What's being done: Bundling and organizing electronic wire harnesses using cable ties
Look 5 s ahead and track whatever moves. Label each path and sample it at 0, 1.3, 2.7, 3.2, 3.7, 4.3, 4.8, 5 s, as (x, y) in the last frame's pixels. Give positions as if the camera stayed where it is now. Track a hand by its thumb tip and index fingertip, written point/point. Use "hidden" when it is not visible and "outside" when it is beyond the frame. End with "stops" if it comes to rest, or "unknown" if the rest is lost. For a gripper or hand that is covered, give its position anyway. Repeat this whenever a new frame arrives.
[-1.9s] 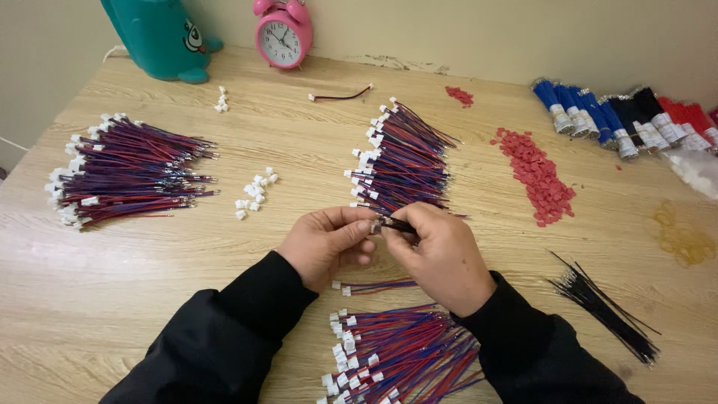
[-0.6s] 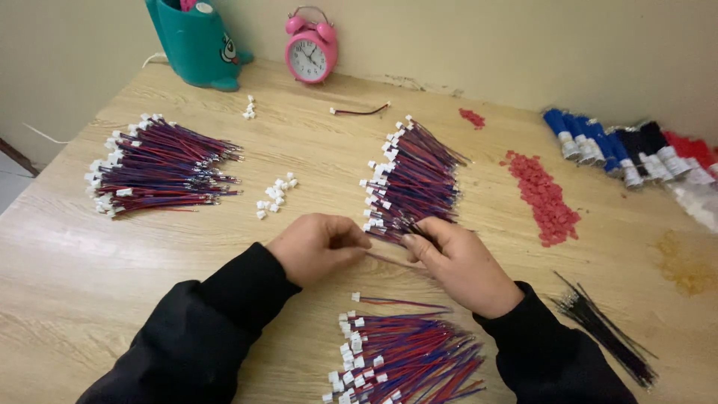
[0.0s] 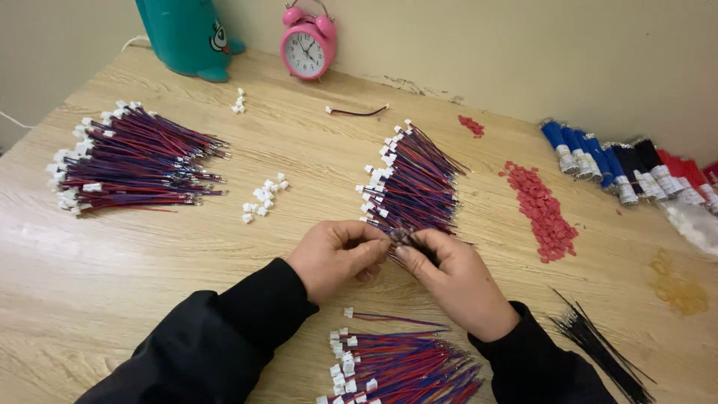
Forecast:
bunch of black wires: (417, 244) (422, 245) (418, 239) (402, 251) (409, 256) (424, 250) stops
red and blue wire harness with white plug: (395, 319) (395, 319) (397, 315) (393, 269) (397, 269) (403, 269) stops
left hand: (387, 244)/(389, 253) (379, 244)/(387, 239) (352, 312)/(348, 299) (371, 256)/(373, 247) (385, 253)/(383, 249) (379, 249)/(382, 246) (381, 247)/(383, 245) (385, 247)/(386, 243)
right hand: (399, 253)/(397, 251) (405, 251)/(408, 247) (409, 242)/(404, 249) (395, 256)/(389, 262) (398, 259)/(392, 260) (402, 252)/(397, 249) (405, 242)/(396, 246) (403, 248)/(397, 250)

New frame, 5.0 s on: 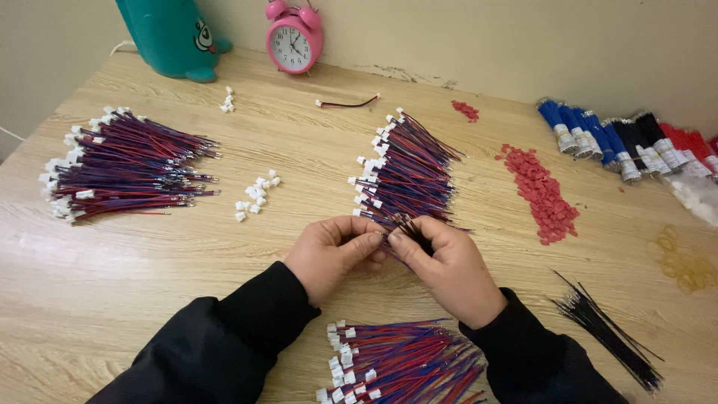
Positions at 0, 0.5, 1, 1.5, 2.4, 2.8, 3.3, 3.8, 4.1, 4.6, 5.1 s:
bunch of black wires: (417, 236) (420, 235) (418, 235) (418, 237) (483, 200) (383, 254) (400, 237) (399, 238) (400, 241) (404, 249) (404, 243)
red and blue wire harness with white plug: hidden hidden hidden hidden hidden (390, 327) (404, 314) (404, 314) (405, 319) (405, 304) (395, 255)
left hand: (380, 237)/(382, 233) (374, 231)/(382, 227) (373, 235)/(381, 227) (375, 236)/(383, 229) (363, 307)/(373, 277) (360, 328)/(356, 317) (353, 281)/(357, 270) (358, 305)/(363, 278) (367, 323)/(366, 313) (373, 303)/(379, 289) (380, 242)/(381, 241)
right hand: (396, 236)/(391, 238) (397, 235)/(395, 239) (399, 241)/(398, 241) (398, 244)/(399, 243) (458, 205)/(438, 203) (380, 261)/(382, 274) (400, 244)/(394, 255) (398, 244)/(393, 255) (395, 244)/(391, 257) (390, 247)/(385, 254) (388, 251)/(385, 258)

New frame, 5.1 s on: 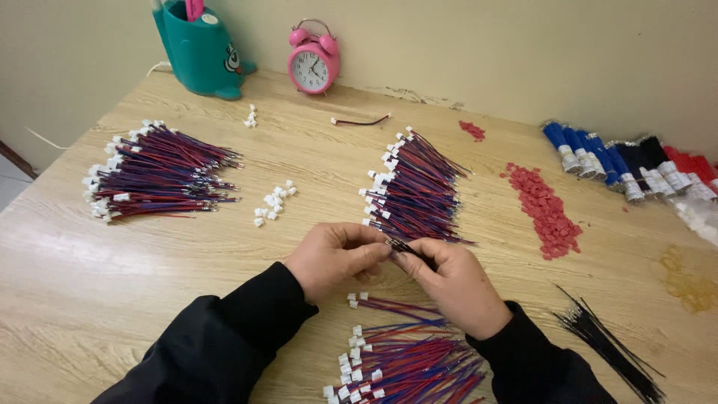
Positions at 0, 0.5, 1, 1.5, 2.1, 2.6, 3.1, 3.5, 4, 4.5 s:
bunch of black wires: (411, 251) (423, 249) (426, 250) (425, 253) (467, 223) (413, 244) (409, 258) (407, 262) (424, 255) (427, 256)
red and blue wire harness with white plug: (405, 305) (405, 305) (405, 305) (405, 305) (405, 305) (404, 316) (396, 275) (395, 274) (399, 262) (400, 261)
left hand: (388, 250)/(389, 249) (380, 250)/(385, 244) (377, 252)/(387, 244) (380, 255)/(388, 247) (371, 242)/(379, 233) (371, 307)/(367, 296) (377, 266)/(382, 258) (384, 260)/(382, 255) (376, 254)/(384, 245) (377, 253)/(386, 245)
right hand: (396, 258)/(392, 265) (404, 251)/(400, 253) (405, 256)/(403, 255) (403, 258)/(401, 256) (450, 212)/(436, 215) (407, 250)/(403, 256) (398, 260)/(392, 265) (396, 265)/(390, 268) (404, 255)/(399, 256) (407, 256)/(402, 252)

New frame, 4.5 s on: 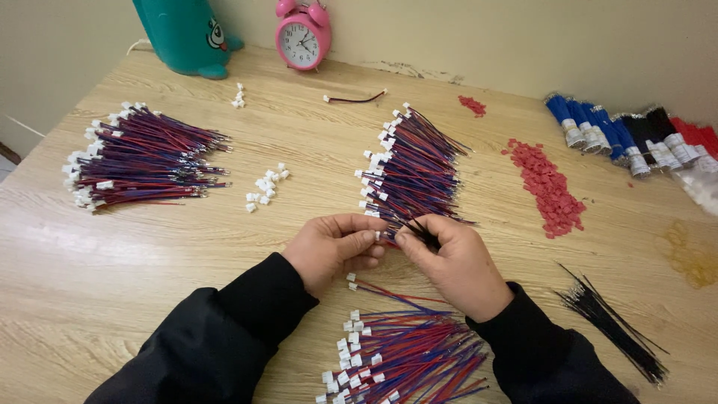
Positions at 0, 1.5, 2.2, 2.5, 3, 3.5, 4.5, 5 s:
bunch of black wires: (425, 237) (417, 236) (417, 237) (459, 205) (405, 226) (404, 240) (417, 239) (416, 237)
red and blue wire harness with white plug: (397, 244) (399, 244) (402, 245) (412, 240) hidden hidden hidden hidden
red and blue wire harness with white plug: (397, 295) (397, 295) (397, 295) (397, 295) (397, 295) (396, 298) (400, 261) (396, 245)
left hand: (374, 236)/(383, 227) (376, 239)/(384, 228) (382, 245)/(387, 235) (373, 224)/(380, 214) (350, 282)/(355, 273) (351, 286)/(356, 277) (380, 244)/(383, 239) (376, 240)/(381, 225)
right hand: (405, 238)/(399, 234) (404, 241)/(402, 238) (401, 242)/(399, 240) (439, 198)/(425, 199) (401, 235)/(397, 241) (396, 242)/(393, 253) (396, 243)/(390, 241) (399, 238)/(392, 241)

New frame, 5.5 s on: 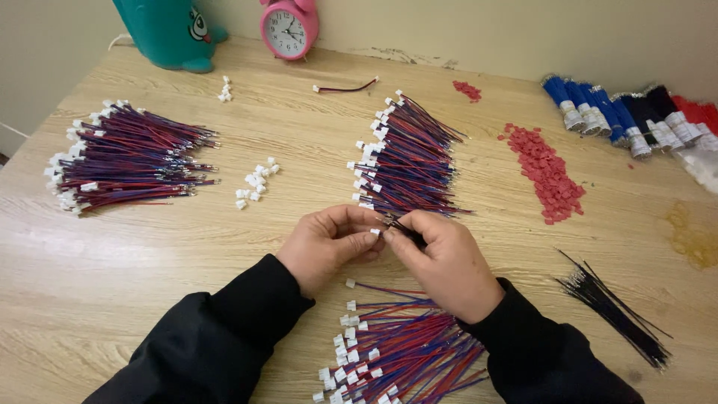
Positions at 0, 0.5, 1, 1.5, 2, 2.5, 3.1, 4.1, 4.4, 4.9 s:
bunch of black wires: (408, 232) (448, 191) (406, 233) (414, 231) (413, 232) (413, 231) (412, 230) (452, 193) (410, 209) (390, 237)
red and blue wire harness with white plug: (396, 292) (396, 292) (393, 263) (388, 242) (388, 242) (387, 241) (388, 241) (400, 231) hidden hidden
red and blue wire harness with white plug: (397, 303) (397, 303) (397, 303) (397, 303) (397, 303) (397, 303) (397, 303) (397, 303) (397, 303) (390, 256)
left hand: (376, 237)/(381, 220) (367, 246)/(380, 218) (367, 259)/(371, 251) (363, 232)/(372, 226) (365, 231)/(376, 229) (365, 230)/(375, 229) (367, 231)/(378, 228) (374, 225)/(375, 203) (352, 312)/(360, 287) (356, 255)/(365, 242)
right hand: (390, 233)/(388, 237) (433, 191)/(419, 189) (391, 235)/(387, 240) (393, 239)/(389, 237) (391, 238)/(390, 239) (391, 240)/(392, 239) (390, 236)/(391, 236) (441, 185)/(421, 178) (409, 215)/(405, 214) (386, 239)/(378, 245)

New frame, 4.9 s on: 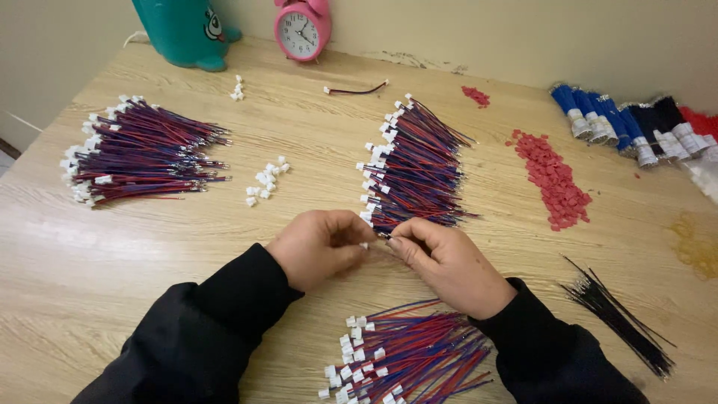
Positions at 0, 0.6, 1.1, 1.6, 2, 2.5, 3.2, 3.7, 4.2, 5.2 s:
bunch of black wires: (399, 238) (405, 247) (412, 237) (422, 238) (421, 237) (419, 238) (446, 205) (391, 291) (414, 255) (408, 242)
red and blue wire harness with white plug: (398, 257) (408, 271) (409, 267) (399, 242) (398, 241) (400, 241) (409, 235) hidden hidden hidden
red and blue wire harness with white plug: (401, 307) (401, 307) (401, 307) (401, 307) (401, 307) (401, 307) (401, 307) (394, 313) (414, 286) (415, 282)
left hand: (364, 255)/(372, 243) (375, 246)/(379, 238) (378, 242)/(381, 235) (375, 237)/(383, 224) (376, 237)/(382, 221) (379, 239)/(383, 221) (378, 231)/(382, 207) (376, 244)/(387, 236) (383, 280)/(388, 262) (388, 246)/(386, 246)
right hand: (396, 240)/(387, 246) (397, 249)/(389, 248) (401, 240)/(393, 241) (403, 240)/(400, 240) (401, 241)/(400, 239) (402, 244)/(403, 244) (436, 200)/(419, 196) (390, 307)/(404, 298) (406, 270)/(410, 268) (399, 249)/(396, 243)

